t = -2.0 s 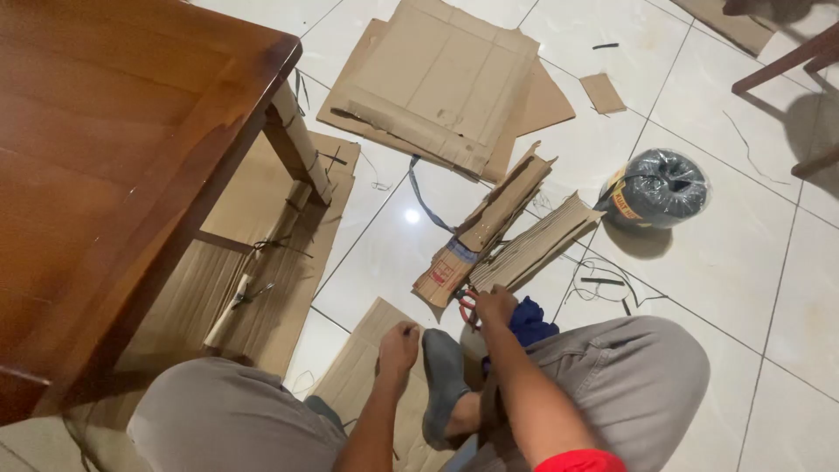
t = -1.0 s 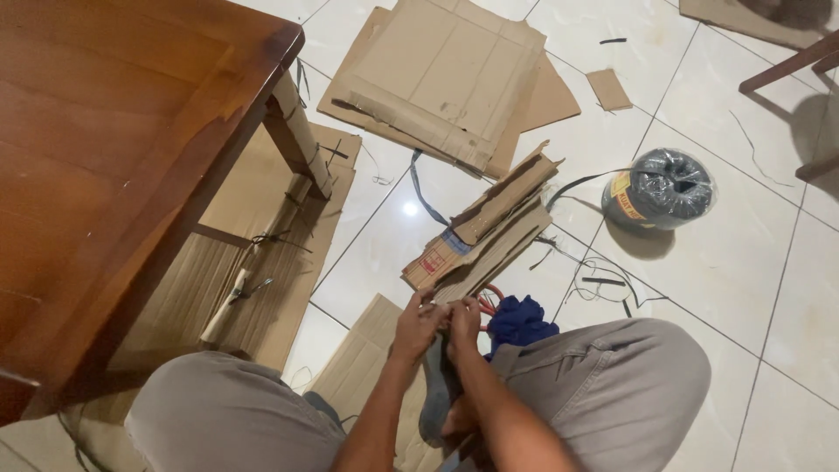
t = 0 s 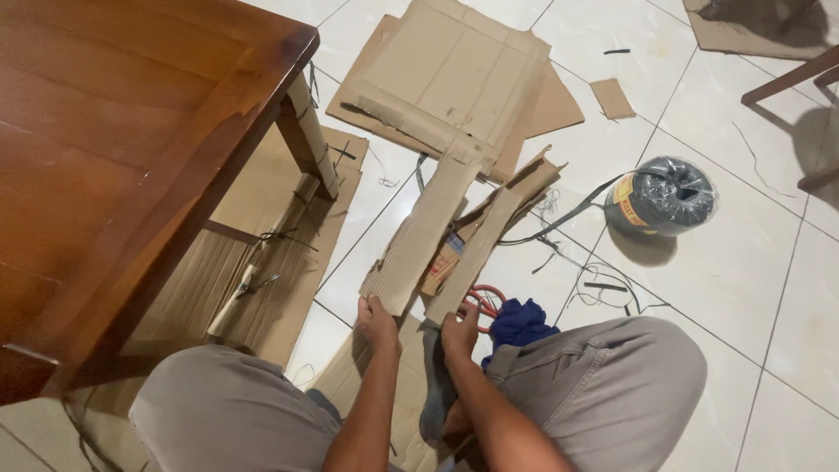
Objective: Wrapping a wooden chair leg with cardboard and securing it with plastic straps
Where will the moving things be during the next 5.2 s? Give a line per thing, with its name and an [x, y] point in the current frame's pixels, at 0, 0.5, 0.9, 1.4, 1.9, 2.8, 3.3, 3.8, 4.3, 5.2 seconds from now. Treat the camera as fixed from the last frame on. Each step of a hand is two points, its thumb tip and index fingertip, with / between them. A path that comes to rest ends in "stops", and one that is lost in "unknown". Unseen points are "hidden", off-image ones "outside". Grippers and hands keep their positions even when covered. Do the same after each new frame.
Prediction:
wide brown cardboard strip: [422, 233] [459, 253] [459, 241] [317, 247] [162, 339] [130, 367] [123, 366] [139, 361] [138, 364] [137, 355]
narrow brown cardboard strip: [475, 256] [455, 274] stops
left hand: [371, 293]/[379, 302] [389, 303]/[384, 304] [389, 309]/[396, 320] [276, 318]/[274, 300] [121, 407]/[113, 386] [75, 408]/[64, 389] [136, 357]/[71, 353] [148, 354]/[82, 358] [135, 378]/[46, 368] [124, 356]/[55, 368]
right hand: [452, 313]/[459, 304] [454, 263]/[452, 262] [425, 265]/[433, 261] [286, 329]/[318, 287] [149, 425]/[172, 357] [139, 411]/[173, 384] [147, 411]/[137, 367] [154, 393]/[141, 352] [159, 383]/[143, 343] [166, 381]/[143, 340]

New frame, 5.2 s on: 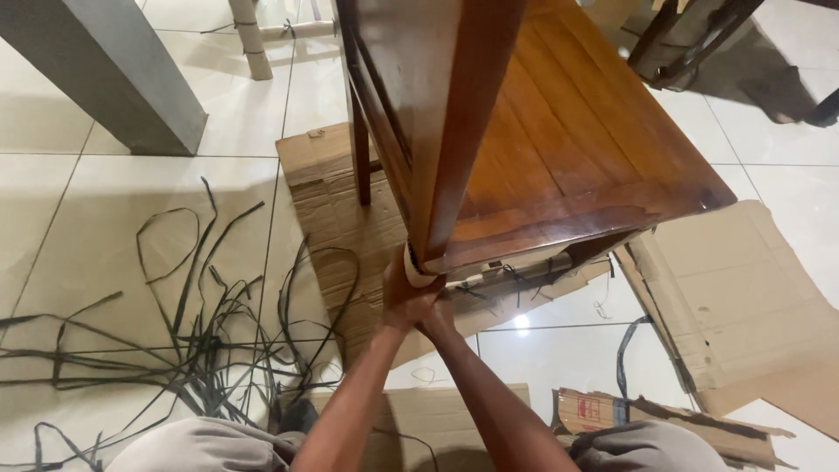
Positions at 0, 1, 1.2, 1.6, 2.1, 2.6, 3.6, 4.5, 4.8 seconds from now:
wide brown cardboard strip: [417, 273] [423, 274] [420, 279] [414, 297] [401, 283] stops
left hand: [452, 275]/[423, 248] [455, 285]/[430, 242] [406, 268]/[427, 250] [440, 327]/[393, 268] [363, 360]/[353, 351] [324, 377]/[315, 368] [244, 434]/[234, 426] [154, 469]/[130, 465] [251, 437]/[230, 440]
right hand: [407, 300]/[421, 267] [444, 332]/[450, 296] [456, 339]/[462, 306] [456, 355]/[461, 326] [437, 385]/[438, 370] [409, 389]/[405, 377] [326, 415]/[323, 408] stops

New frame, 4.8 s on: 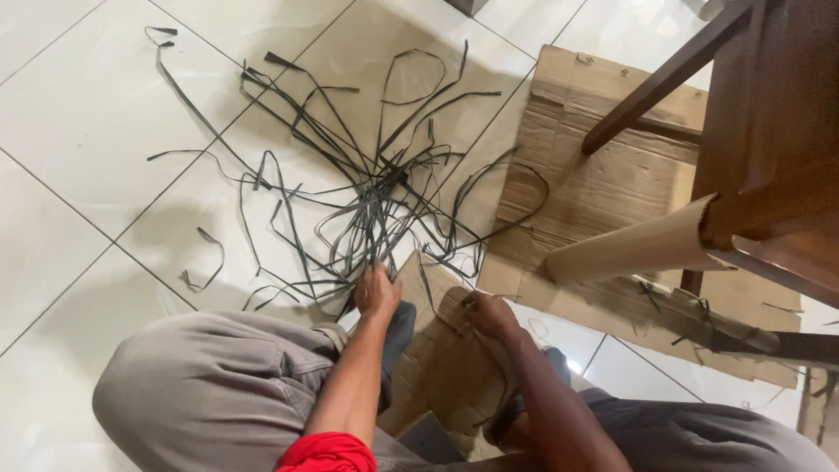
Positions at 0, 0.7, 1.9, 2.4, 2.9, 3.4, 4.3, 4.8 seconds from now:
wide brown cardboard strip: [629, 245] [629, 245] [629, 245] [629, 245] [646, 238] [661, 239] [646, 242] [645, 247]
short black plastic strap: hidden [415, 222] [511, 245] [556, 334] [538, 316] [638, 342] [660, 268] [684, 280]
left hand: [400, 283]/[386, 273] [415, 220]/[410, 219] [504, 208]/[501, 204] [646, 276]/[616, 220] [718, 264]/[694, 203] [705, 266]/[694, 228] [685, 286]/[687, 231] [653, 214]/[661, 220]
right hand: [468, 313]/[465, 305] [472, 302]/[470, 293] [518, 258]/[519, 265] [553, 295]/[550, 300] [540, 315]/[538, 317] [677, 311]/[666, 315] [663, 261]/[654, 261] [646, 278]/[644, 256]

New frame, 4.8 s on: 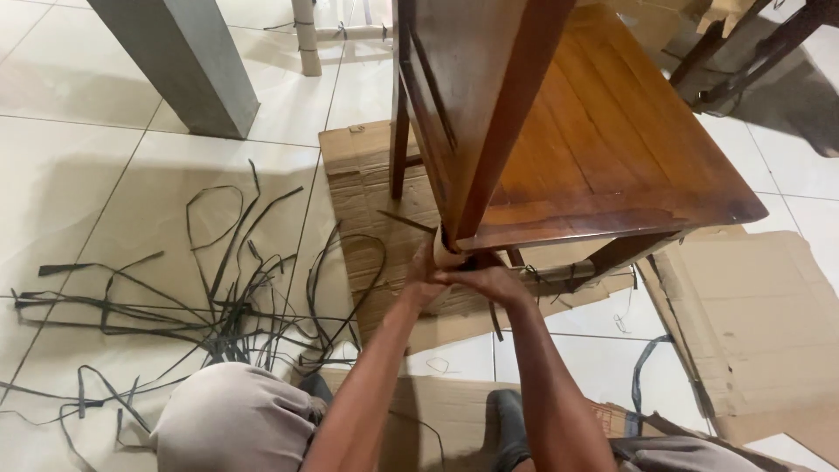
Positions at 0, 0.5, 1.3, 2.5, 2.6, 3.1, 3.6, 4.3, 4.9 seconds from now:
short black plastic strap: [472, 271] [431, 255] [427, 263] [433, 274] [433, 275] [440, 280] stops
left hand: [435, 231]/[448, 230] [416, 276]/[423, 271] [419, 251]/[417, 245] [437, 272]/[431, 267] [441, 273]/[434, 268] [449, 278]/[441, 279] stops
right hand: [449, 284]/[437, 269] [426, 275]/[441, 250] [418, 261]/[437, 261] [432, 281]/[448, 288] [438, 282]/[455, 293] [443, 281]/[462, 275] [454, 287]/[458, 277] [451, 292]/[451, 279] [446, 301]/[445, 285]

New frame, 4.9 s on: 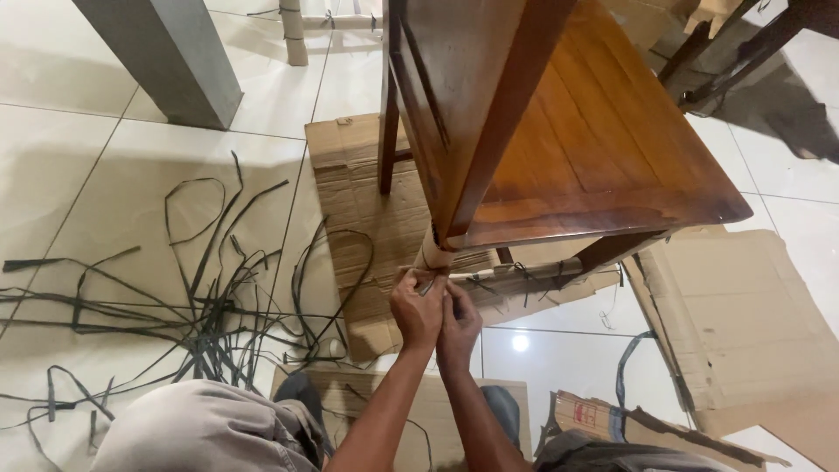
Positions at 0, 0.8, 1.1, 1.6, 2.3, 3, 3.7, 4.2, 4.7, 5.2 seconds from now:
left hand: [448, 275]/[440, 280] [440, 287]/[438, 282] [431, 290]/[436, 285] [432, 296]/[435, 289] [437, 306]/[441, 298] [433, 286]/[430, 286] [433, 285]/[433, 290] [431, 280]/[431, 283] stops
right hand: [444, 297]/[442, 281] [428, 314]/[417, 307] [433, 307]/[422, 310] [438, 279]/[442, 288] [435, 280]/[438, 287] [441, 282]/[445, 293] [449, 306]/[449, 306] [435, 296]/[443, 280] [442, 290]/[439, 278] [434, 284]/[439, 282]

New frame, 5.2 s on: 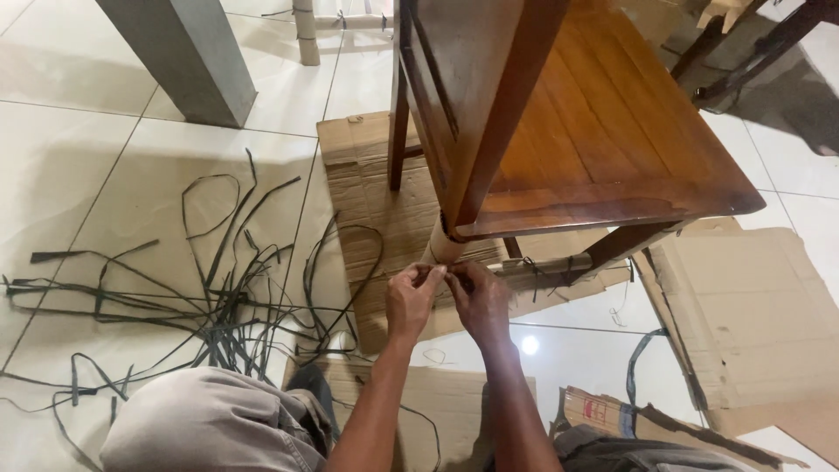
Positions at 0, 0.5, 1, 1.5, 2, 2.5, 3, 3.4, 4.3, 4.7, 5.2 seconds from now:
left hand: [445, 268]/[444, 277] [440, 264]/[439, 272] [440, 272]/[441, 272] [442, 271]/[438, 268] [447, 283]/[443, 279] [432, 275]/[429, 276] [423, 268]/[427, 272] [434, 281]/[441, 280] [436, 270]/[439, 272] [444, 284]/[457, 285] [429, 257]/[434, 264]
right hand: [444, 277]/[449, 275] [443, 274]/[447, 276] [448, 273]/[454, 272] [443, 279]/[445, 275] [452, 286]/[451, 282] [457, 281]/[458, 272] [476, 274]/[475, 280] [490, 267]/[490, 273] [485, 251]/[491, 258] [485, 245]/[486, 248] [474, 272]/[476, 285]

